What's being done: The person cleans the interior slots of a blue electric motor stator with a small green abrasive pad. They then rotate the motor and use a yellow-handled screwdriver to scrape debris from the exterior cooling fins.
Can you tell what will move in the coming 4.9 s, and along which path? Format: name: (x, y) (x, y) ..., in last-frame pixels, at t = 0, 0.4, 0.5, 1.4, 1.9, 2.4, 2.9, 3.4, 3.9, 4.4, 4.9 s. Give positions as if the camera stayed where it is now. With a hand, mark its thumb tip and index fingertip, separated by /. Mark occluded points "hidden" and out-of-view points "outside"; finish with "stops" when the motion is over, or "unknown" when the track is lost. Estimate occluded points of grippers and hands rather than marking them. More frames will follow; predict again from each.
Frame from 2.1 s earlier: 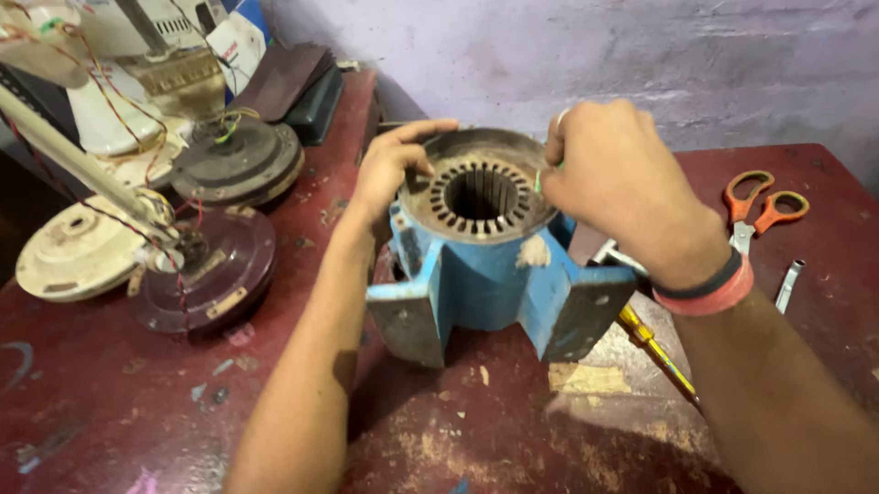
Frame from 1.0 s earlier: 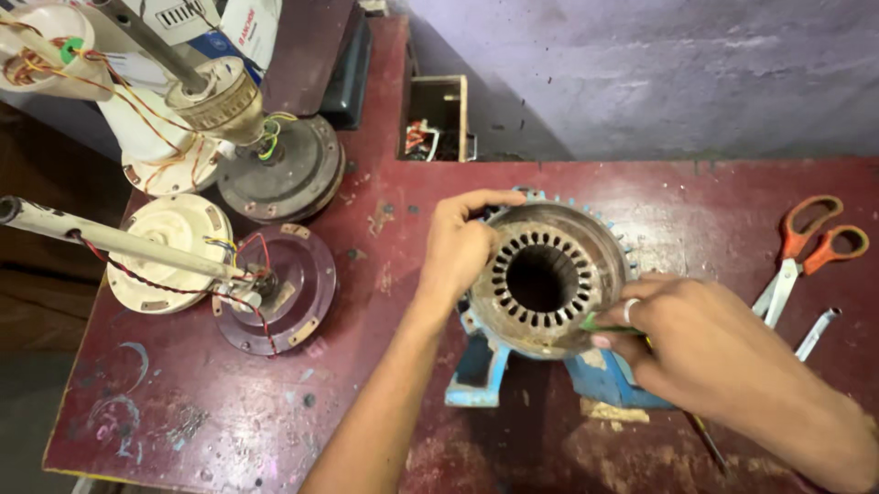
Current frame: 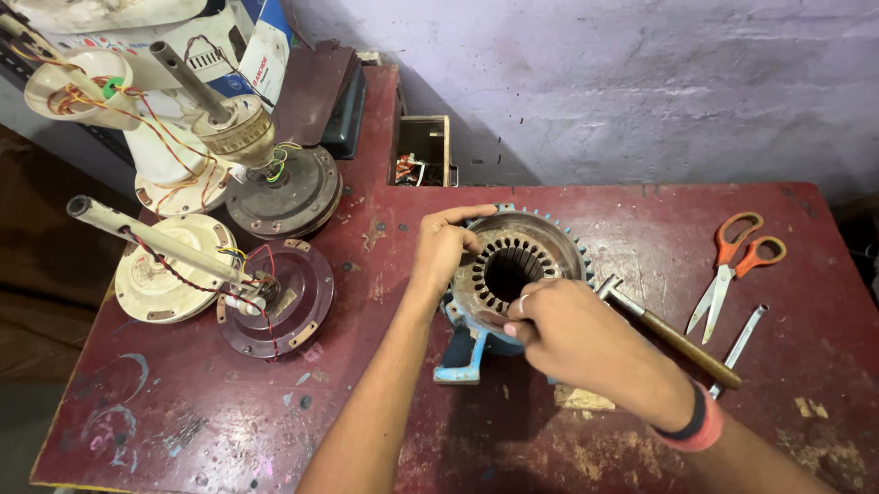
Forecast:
left hand: (472, 243)/(492, 209) (474, 237)/(491, 207) (473, 237)/(492, 207) (468, 237)/(488, 208) (470, 237)/(489, 210) (471, 239)/(490, 211) (469, 239)/(488, 212) (471, 241)/(491, 214) (471, 239)/(489, 213) (464, 221)/(485, 207) (460, 218)/(481, 205)
right hand: (517, 327)/(516, 328) (489, 317)/(491, 322) (500, 319)/(501, 322) (490, 348)/(502, 333) (491, 352)/(496, 326) (511, 334)/(524, 342) (523, 335)/(525, 336) (549, 337)/(559, 336) (519, 353)/(539, 331) (524, 343)/(549, 328) (504, 329)/(506, 323)

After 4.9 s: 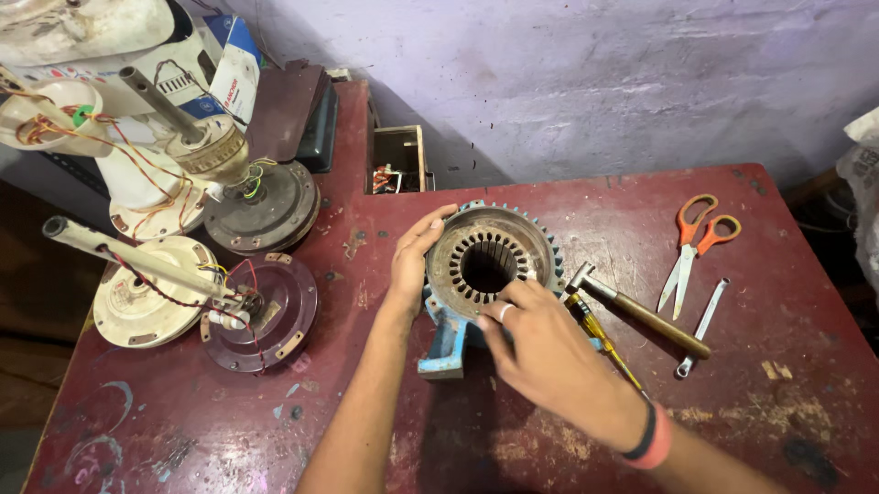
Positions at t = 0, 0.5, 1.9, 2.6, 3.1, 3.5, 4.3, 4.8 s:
right hand: (484, 323)/(486, 318) (451, 293)/(444, 287) (448, 278)/(443, 280) (441, 253)/(440, 250) (467, 327)/(442, 285) (471, 331)/(443, 289) (449, 341)/(449, 273) (447, 321)/(445, 256)

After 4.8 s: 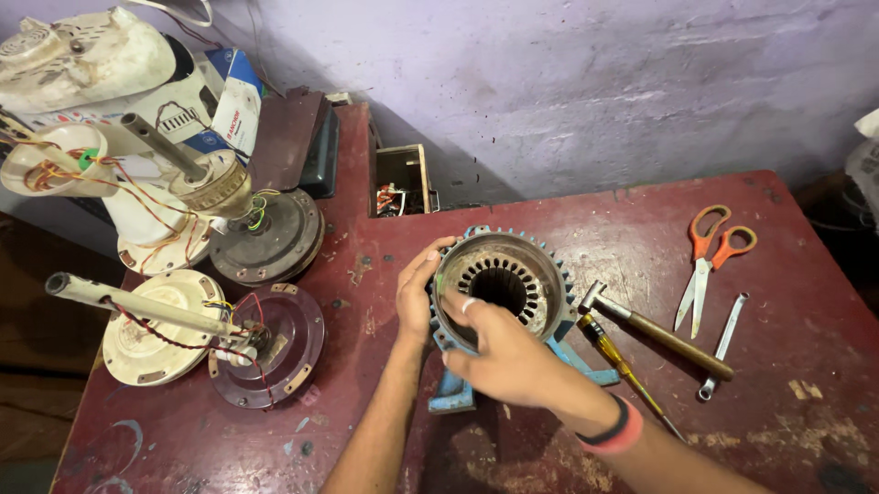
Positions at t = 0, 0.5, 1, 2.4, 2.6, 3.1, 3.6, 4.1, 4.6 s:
small green abrasive pad: (442, 285) (448, 260) (443, 258) (443, 273) (446, 268) (450, 256) (455, 245) hidden hidden
left hand: (435, 255)/(454, 241) (434, 256)/(452, 243) (433, 254)/(451, 240) (442, 271)/(455, 240) (447, 279)/(453, 237) (429, 266)/(446, 238) (414, 258)/(449, 236) (423, 258)/(448, 236) (427, 262)/(450, 238)
right hand: (453, 357)/(448, 288) (430, 320)/(443, 242) (422, 315)/(450, 239) (437, 377)/(439, 290) (455, 351)/(431, 289) (457, 311)/(405, 232) (443, 279)/(409, 216) (479, 246)/(481, 212) (477, 250)/(481, 212)

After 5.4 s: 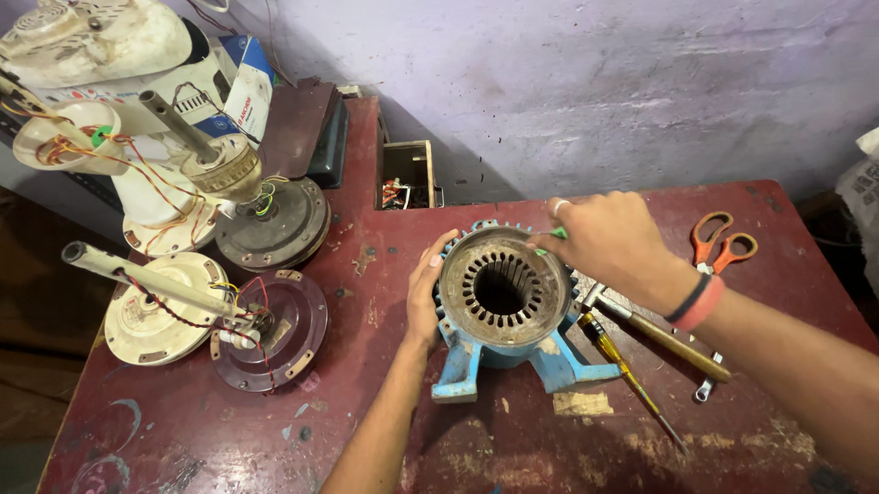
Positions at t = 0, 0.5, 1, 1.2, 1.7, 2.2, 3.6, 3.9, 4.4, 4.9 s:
right hand: (532, 246)/(565, 223) (538, 255)/(557, 237) (507, 245)/(526, 225) (500, 243)/(516, 228) (497, 238)/(518, 227) (509, 241)/(526, 234) (498, 243)/(513, 235) (480, 238)/(494, 232) (499, 241)/(507, 235) (523, 243)/(540, 237)

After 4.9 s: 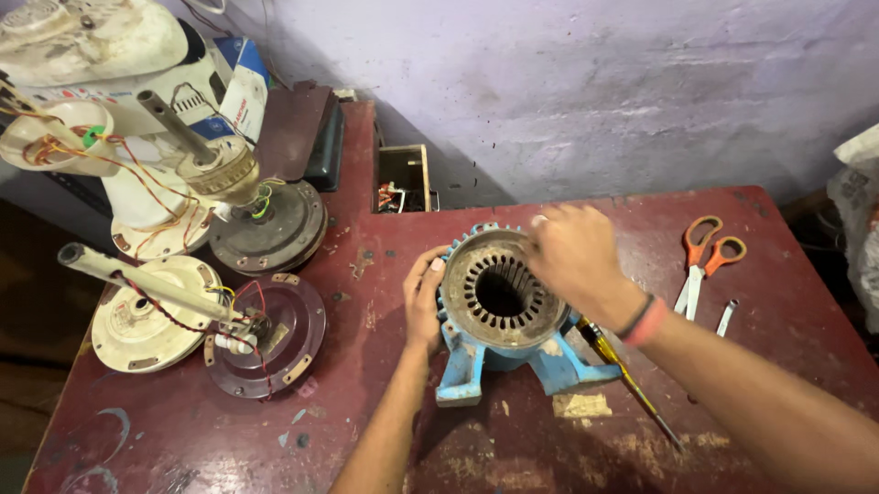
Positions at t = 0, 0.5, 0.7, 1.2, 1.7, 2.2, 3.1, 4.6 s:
small green abrasive pad: hidden (572, 304) (621, 290) hidden hidden hidden hidden (557, 261)
left hand: (437, 264)/(450, 252) (443, 264)/(455, 254) (470, 283)/(455, 255) (535, 269)/(534, 251) (564, 287)/(548, 253) (553, 341)/(542, 278) (474, 241)/(481, 233) (467, 242)/(481, 232)
right hand: (523, 248)/(540, 243) (587, 313)/(596, 308) (638, 297)/(651, 280) (639, 251)/(637, 248) (598, 327)/(597, 325) (591, 341)/(565, 304) (480, 418)/(496, 344) (570, 354)/(556, 306)

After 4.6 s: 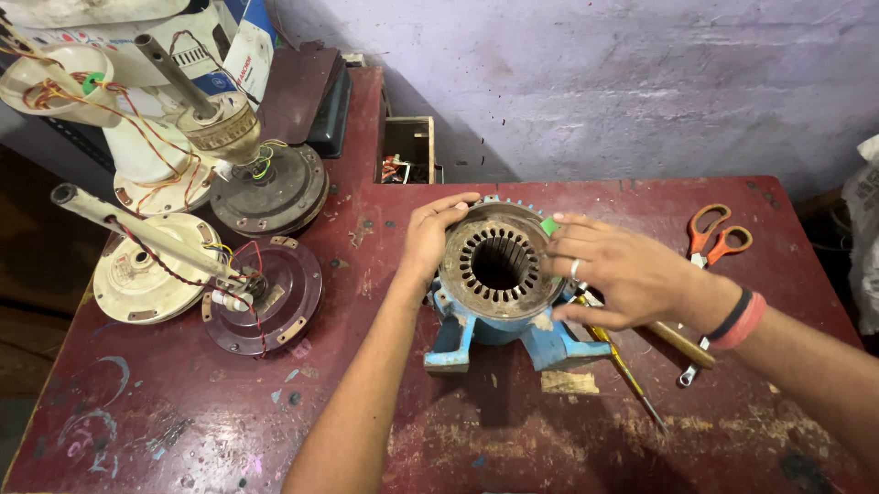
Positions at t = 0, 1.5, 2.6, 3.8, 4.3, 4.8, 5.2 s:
right hand: (556, 318)/(545, 271) (555, 301)/(546, 285) (542, 310)/(527, 309) (499, 322)/(475, 299) (465, 293)/(461, 284) (467, 338)/(463, 270) (448, 329)/(452, 259)

